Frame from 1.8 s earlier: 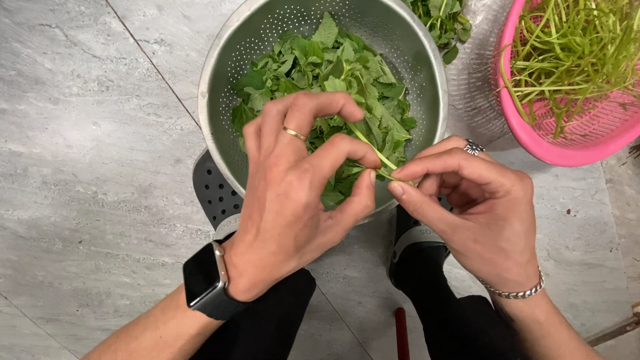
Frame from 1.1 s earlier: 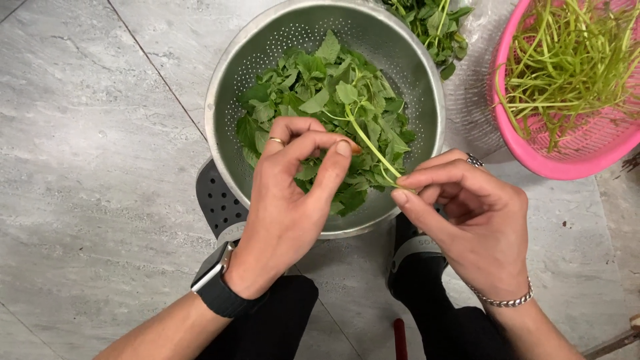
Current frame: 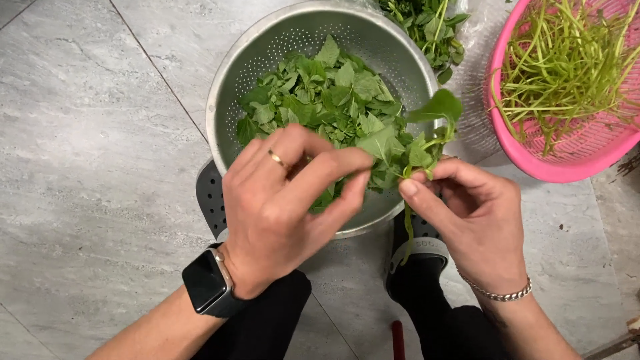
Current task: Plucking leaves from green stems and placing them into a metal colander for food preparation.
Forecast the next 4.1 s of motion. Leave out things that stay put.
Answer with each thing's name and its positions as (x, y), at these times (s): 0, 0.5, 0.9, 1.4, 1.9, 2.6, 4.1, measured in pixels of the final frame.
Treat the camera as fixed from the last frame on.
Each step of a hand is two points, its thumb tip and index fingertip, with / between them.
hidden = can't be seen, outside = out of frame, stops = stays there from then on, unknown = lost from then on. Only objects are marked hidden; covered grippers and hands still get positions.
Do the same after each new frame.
leafy green stem: (410, 178) (406, 192) (404, 198) (400, 202) (399, 212) (401, 213) (401, 217)
left hand: (360, 164)/(358, 160) (363, 165)/(365, 158) (356, 162)/(357, 149) (377, 179)/(369, 159) (369, 180)/(381, 174) (365, 185)/(360, 178) (374, 191)/(375, 179)
right hand: (408, 195)/(416, 183) (404, 199)/(411, 187) (407, 191)/(403, 186) (404, 195)/(400, 187) (396, 204)/(396, 202) (395, 204)/(399, 206) (403, 196)/(396, 199)

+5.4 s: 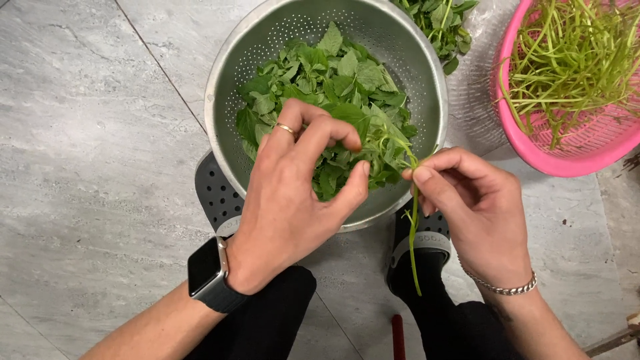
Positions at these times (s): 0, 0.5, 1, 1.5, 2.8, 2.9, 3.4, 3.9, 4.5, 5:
leafy green stem: (414, 198) (395, 204) (394, 187) (401, 189) (401, 190) (399, 191) (392, 199) (388, 198) (401, 210) (401, 223)
left hand: (359, 171)/(353, 149) (359, 171)/(355, 159) (375, 188)/(372, 176) (362, 176)/(377, 158) (358, 188)/(365, 172) (372, 207)/(374, 189) (372, 210)/(373, 201) (364, 197)/(361, 199) (376, 210)/(376, 196) (374, 212)/(369, 202)
right hand: (420, 176)/(415, 175) (402, 200)/(396, 189) (396, 201)/(398, 194) (405, 194)/(404, 185) (407, 198)/(405, 189) (406, 201)/(405, 190) (399, 210)/(395, 198) (397, 208)/(395, 197) (398, 200)/(399, 192) (393, 209)/(393, 201)

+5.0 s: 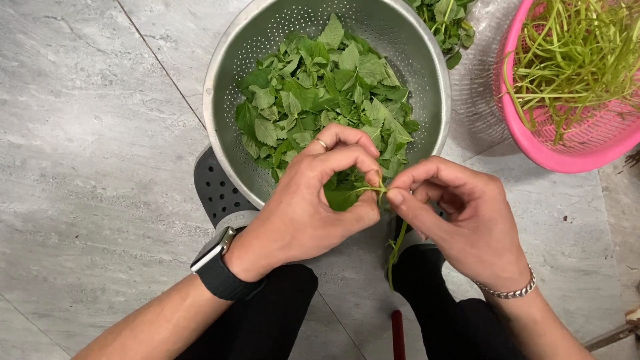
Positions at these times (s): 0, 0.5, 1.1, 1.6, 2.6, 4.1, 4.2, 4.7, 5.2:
leafy green stem: (402, 218) (409, 220) (393, 207) (390, 207) (397, 227) (401, 235) (401, 235) (401, 237) (404, 241)
left hand: (375, 207)/(370, 196) (363, 192)/(368, 142) (384, 193)/(389, 171) (376, 189)/(374, 180) (370, 189)/(367, 175) (363, 189)/(360, 175) (364, 189)/(361, 175) (362, 188)/(359, 181) (346, 183)/(355, 160)
right hand: (394, 203)/(393, 196) (417, 175)/(415, 172) (423, 170)/(412, 166) (415, 177)/(407, 173) (402, 194)/(401, 194) (402, 194)/(401, 197) (401, 195)/(400, 199) (400, 194)/(399, 197) (415, 186)/(411, 188)

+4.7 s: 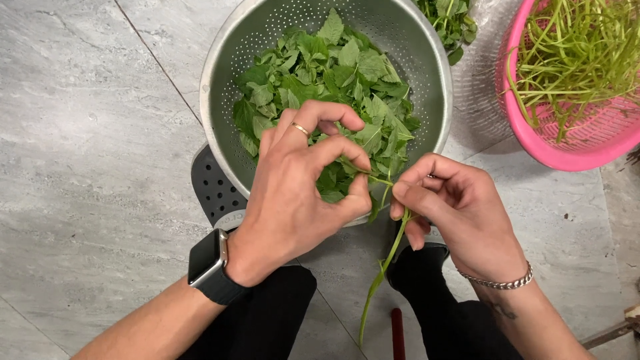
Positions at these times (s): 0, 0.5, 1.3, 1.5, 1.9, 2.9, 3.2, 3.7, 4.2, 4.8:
leafy green stem: (400, 235) (404, 239) (400, 233) (400, 232) (423, 214) hidden hidden hidden hidden hidden
left hand: (361, 186)/(358, 179) (345, 181)/(354, 157) (376, 202)/(372, 195) (373, 201)/(370, 193) (323, 151)/(312, 115) (349, 188)/(353, 172) (362, 187)/(367, 170) (372, 194)/(377, 177) (373, 197)/(383, 180) (382, 198)/(388, 181)
right hand: (400, 192)/(398, 195) (415, 184)/(410, 186) (409, 186)/(405, 186) (407, 187)/(403, 187) (474, 155)/(468, 156) (408, 102)/(428, 71) (426, 90)/(416, 74) (438, 88)/(431, 80) (432, 94)/(457, 73) (440, 104)/(471, 73)

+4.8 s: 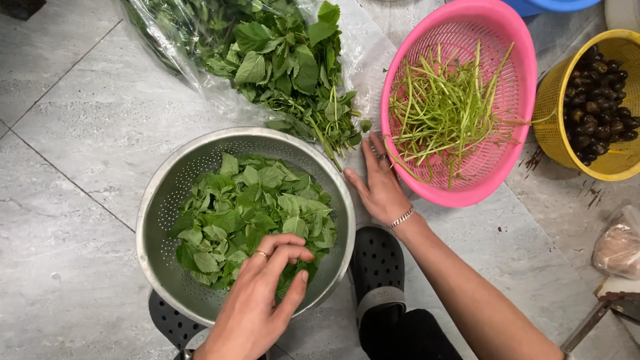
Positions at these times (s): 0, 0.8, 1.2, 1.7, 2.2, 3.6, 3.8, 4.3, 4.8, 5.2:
small green leaf: (365, 126) (365, 126) (357, 138) (307, 207) (240, 256) (257, 255) (256, 254) hidden hidden hidden
left hand: (306, 280)/(308, 262) (308, 274)/(312, 257) (309, 274)/(313, 258) (300, 256)/(301, 240) (299, 245)/(303, 236) (307, 254)/(307, 255) (302, 252)/(304, 253) (288, 242)/(287, 238) (290, 250)/(296, 247) (295, 253)/(302, 249)
right hand: (348, 171)/(366, 139) (350, 168)/(365, 139) (350, 171)/(358, 146) (377, 224)/(349, 204) (345, 251)/(318, 241) (318, 249)/(318, 245) (326, 239)/(325, 234) (474, 142)/(470, 131) (338, 175)/(350, 143) (349, 149)/(352, 136)

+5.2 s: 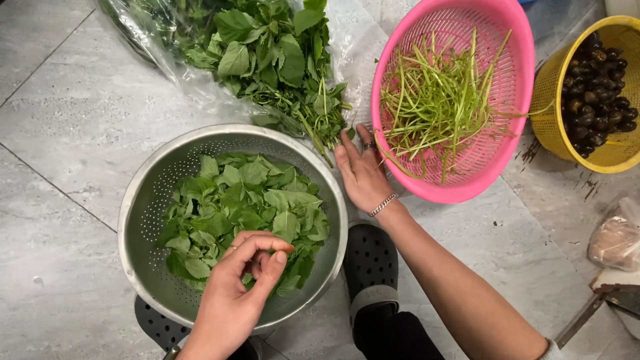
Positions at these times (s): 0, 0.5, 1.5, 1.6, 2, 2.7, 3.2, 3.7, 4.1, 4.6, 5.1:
pink plastic basket: (453, 97) (453, 97) (453, 97) (453, 97) (453, 97) (453, 97) (453, 97) (453, 97) (453, 97) (453, 97) (466, 82)
small green leaf: (350, 133) (345, 157) (294, 245) (295, 244) (291, 246) hidden hidden hidden hidden hidden hidden
left hand: (284, 262)/(291, 257) (286, 256)/(294, 252) (296, 261)/(287, 245) (297, 262)/(288, 243) (300, 264)/(292, 240) (261, 252)/(266, 229) (283, 262)/(278, 292) (290, 269)/(281, 296) (288, 273)/(277, 298) (290, 271)/(277, 297) (294, 271)/(283, 297)
right hand: (341, 149)/(345, 133) (355, 193)/(347, 155) (313, 248)/(304, 213) (313, 244)/(305, 224) (315, 239)/(305, 228) (420, 164)/(394, 150) (354, 179)/(347, 177) (458, 121)/(460, 98) (395, 162)/(401, 159) (406, 182)/(400, 168) (392, 179)/(400, 157)

